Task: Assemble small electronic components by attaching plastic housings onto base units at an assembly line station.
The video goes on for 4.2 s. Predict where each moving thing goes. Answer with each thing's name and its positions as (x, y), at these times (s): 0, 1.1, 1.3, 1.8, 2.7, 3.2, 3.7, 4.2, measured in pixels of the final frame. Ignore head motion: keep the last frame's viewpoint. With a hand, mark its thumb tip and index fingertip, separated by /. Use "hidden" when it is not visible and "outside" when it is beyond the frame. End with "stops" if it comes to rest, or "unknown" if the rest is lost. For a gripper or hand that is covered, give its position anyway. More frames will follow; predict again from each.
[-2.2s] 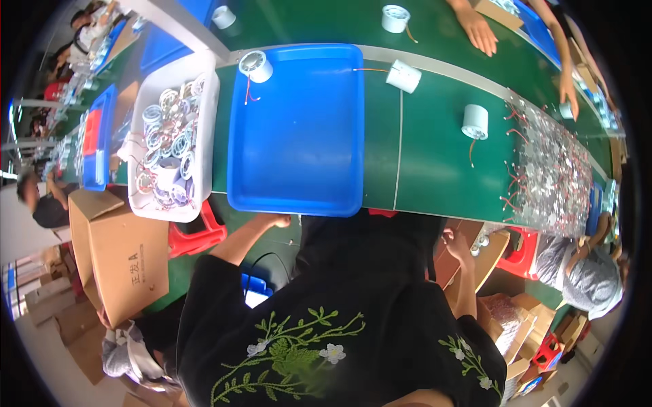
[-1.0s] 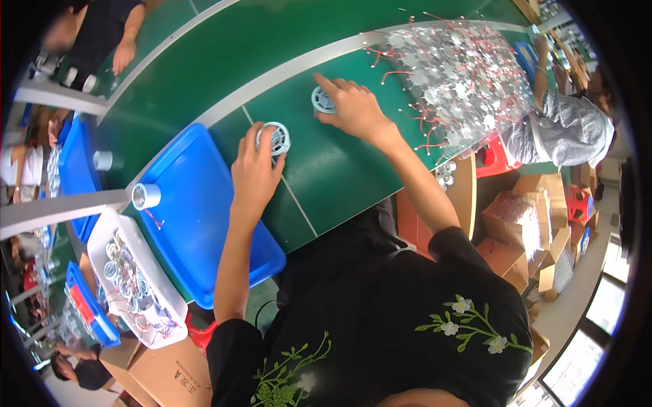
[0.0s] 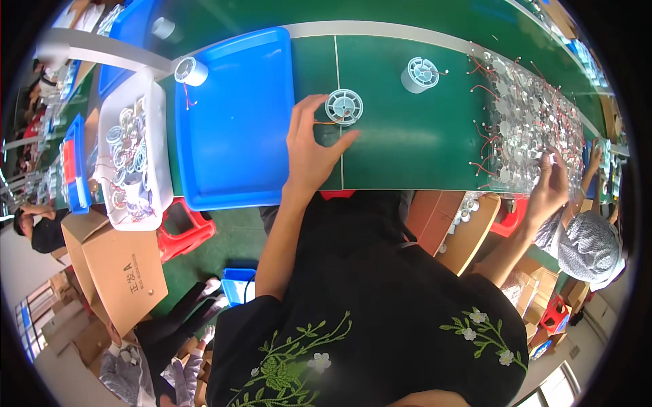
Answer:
light blue cylindrical housing: (343, 107) (367, 128) (366, 129) (364, 123) (364, 123) (365, 127) (365, 129) (368, 133)
round metal disc with red wire: (551, 159) hidden hidden (430, 161) (397, 159) (382, 134) (383, 138) (383, 141)
left hand: (351, 130)/(330, 99) (345, 136)/(345, 133) (343, 138)/(341, 135) (346, 138)/(334, 100) (374, 160)/(377, 159) (341, 128)/(342, 121) (342, 133)/(343, 126) (344, 144)/(345, 138)
right hand: (539, 151)/(548, 142) (360, 145)/(380, 112) (359, 146)/(380, 114) (420, 162)/(419, 144) (394, 168)/(392, 150) (370, 136)/(368, 109) (372, 139)/(370, 113) (376, 142)/(366, 118)

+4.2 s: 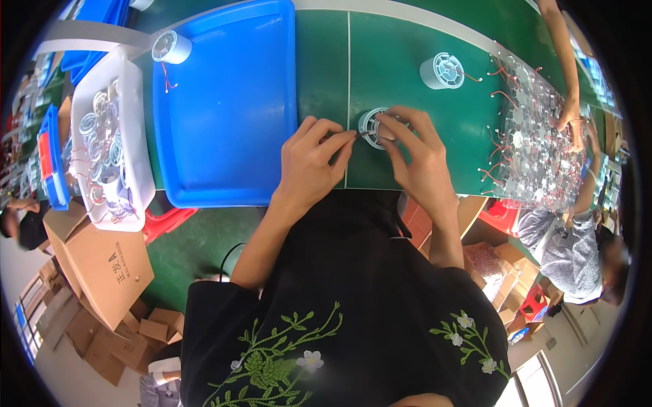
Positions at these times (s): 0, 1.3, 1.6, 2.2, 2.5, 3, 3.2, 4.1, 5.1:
light blue cylindrical housing: (377, 128) (379, 133) (377, 134) (382, 137) outside (218, 23) (201, 36) stops
light blue cylindrical housing: (142, 3) (142, 3) (142, 3) (142, 3) (142, 3) (142, 3) outside outside (359, 151)
round metal disc with red wire: (386, 130) (381, 133) (378, 132) (384, 136) outside (212, 18) (194, 32) stops
left hand: (349, 139)/(352, 133) (369, 142)/(369, 111) (379, 140)/(373, 108) (371, 156)/(386, 114) (303, 8)/outside (218, 19)/outside outside outside (349, 165)/(353, 125)
right hand: (387, 141)/(380, 116) (386, 133)/(388, 112) (385, 130)/(381, 118) (424, 134)/(423, 128) (413, 140)/(416, 125) (409, 132)/(407, 123) (411, 136)/(410, 129) (476, 174)/(476, 165) (559, 181)/(552, 158)

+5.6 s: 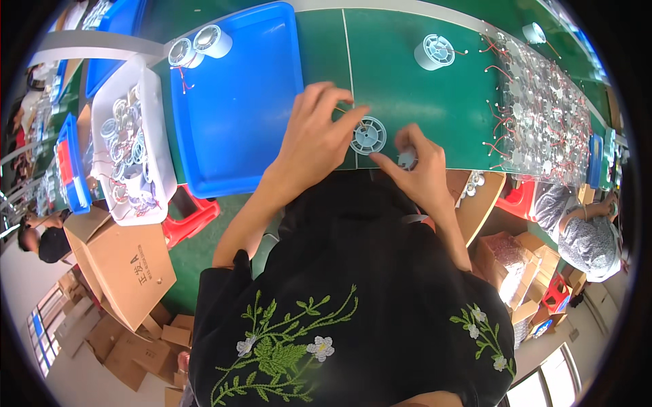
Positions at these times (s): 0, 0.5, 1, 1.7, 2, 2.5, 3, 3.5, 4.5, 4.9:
light blue cylindrical housing: (368, 135) (379, 135) stops
round metal disc with red wire: (406, 160) (405, 142) (441, 143) (403, 137) (404, 134) (402, 136) (394, 131) (384, 135) stops
left hand: (342, 118)/(355, 101) (337, 123)/(342, 119) (342, 127)/(351, 111) (383, 151)/(386, 148) (383, 147)/(385, 140) (375, 140)/(381, 138) (369, 124)/(370, 119) (357, 131)/(355, 130) (362, 129)/(357, 121) (383, 141)/(379, 124)
right hand: (373, 154)/(394, 148) (386, 156)/(375, 111) (419, 169)/(414, 117) (396, 156)/(398, 111) (400, 152)/(392, 124) (397, 155)/(401, 132) (390, 144)/(393, 118) (382, 147)/(381, 124) (390, 138)/(394, 113) (389, 136)/(390, 128)

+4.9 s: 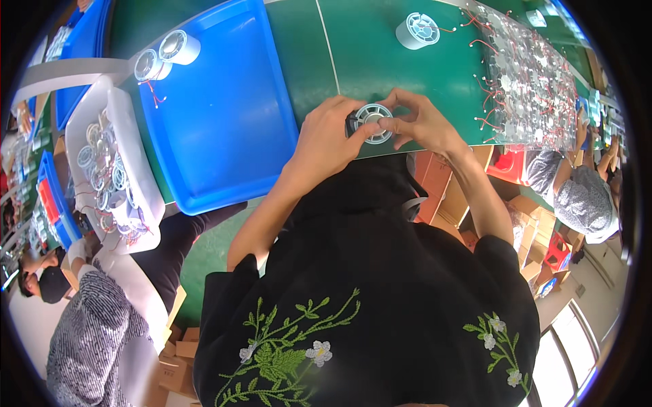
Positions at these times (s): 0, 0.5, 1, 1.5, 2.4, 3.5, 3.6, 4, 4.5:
light blue cylindrical housing: (373, 123) (366, 124) (218, 74) (214, 58) (208, 31) stops
light blue cylindrical housing: outside outside outside outside (357, 95) (372, 108) (371, 108) (371, 109) (376, 108)
round metal disc with red wire: (374, 124) (364, 123) (212, 73) (208, 56) (202, 26) stops
round metal disc with red wire: hidden hidden hidden hidden (534, 117) hidden hidden hidden (409, 138)
left hand: (374, 128)/(366, 111) (373, 133)/(363, 98) (228, 83)/(202, 58) (255, 8)/outside (333, 113)/(362, 88) (351, 113)/(347, 115) (348, 115)/(345, 115) (338, 116)/(336, 107) (382, 141)/(389, 126)
right hand: (378, 122)/(378, 114) (374, 119)/(369, 105) (373, 124)/(368, 111) (403, 127)/(400, 116) (524, 108)/(535, 110) (369, 128)/(372, 89) (366, 129)/(370, 87) (366, 127)/(380, 85) (396, 136)/(388, 79)

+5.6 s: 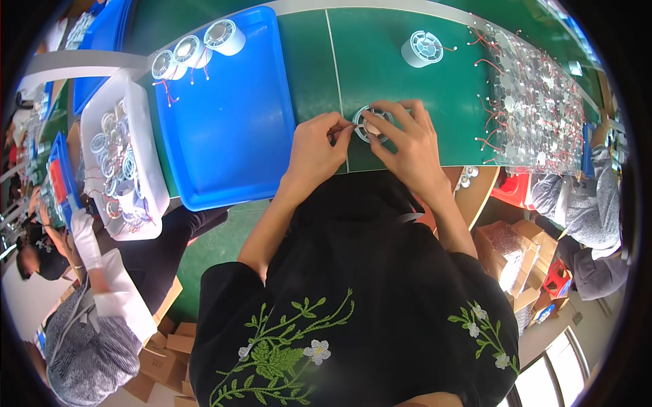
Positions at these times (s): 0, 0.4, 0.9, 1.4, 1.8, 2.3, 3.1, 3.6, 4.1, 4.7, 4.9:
light blue cylindrical housing: (373, 124) (375, 124) (374, 126) (373, 125) (374, 125) (372, 126) (369, 128) (351, 135) (160, 110) (164, 100) (164, 100)
light blue cylindrical housing: outside outside outside outside outside outside outside outside outside outside (369, 82)
round metal disc with red wire: (374, 125) (376, 124) (376, 126) (375, 126) (377, 126) (376, 126) (370, 127) (354, 132) (156, 109) (158, 102) (159, 100)
left hand: (351, 129)/(347, 129) (360, 117)/(353, 109) (374, 124)/(368, 107) (374, 146)/(370, 107) (376, 148)/(370, 107) (346, 135)/(346, 127) (374, 131)/(370, 115) (356, 147)/(340, 109) (182, 114)/(156, 94) outside (330, 100)/(356, 57)
right hand: (379, 134)/(367, 113) (377, 117)/(373, 94) (378, 120)/(376, 111) (378, 135)/(373, 115) (378, 139)/(370, 116) (380, 135)/(374, 110) (377, 123)/(370, 113) (362, 125)/(356, 113) (350, 132)/(343, 121) (478, 144)/(477, 134) (537, 147)/(544, 143)

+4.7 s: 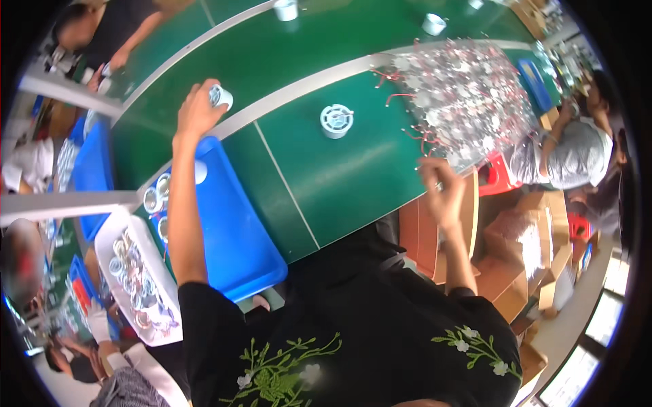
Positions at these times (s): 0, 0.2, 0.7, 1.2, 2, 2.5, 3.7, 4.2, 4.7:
light blue cylindrical housing: (219, 98) (310, 184) (307, 211) (309, 211) (312, 212) stops
round metal disc with red wire: hidden hidden (483, 107) (496, 118) (427, 157) (354, 198) (336, 205) (347, 201) (332, 201)
left hand: (222, 110)/(217, 84) (293, 193)/(300, 153) (305, 227)/(300, 198) (293, 215)/(291, 207) (298, 207)/(298, 208) (291, 210)/(290, 197) (331, 213)/(334, 197) (337, 211)/(327, 183) (309, 207)/(310, 202)
right hand: (423, 169)/(419, 162) (482, 135)/(486, 127) (474, 106)/(483, 97) (507, 116)/(501, 104) (336, 215)/(329, 187) (344, 217)/(332, 172) (346, 220)/(330, 188) (337, 214)/(330, 187) (335, 214)/(325, 192)

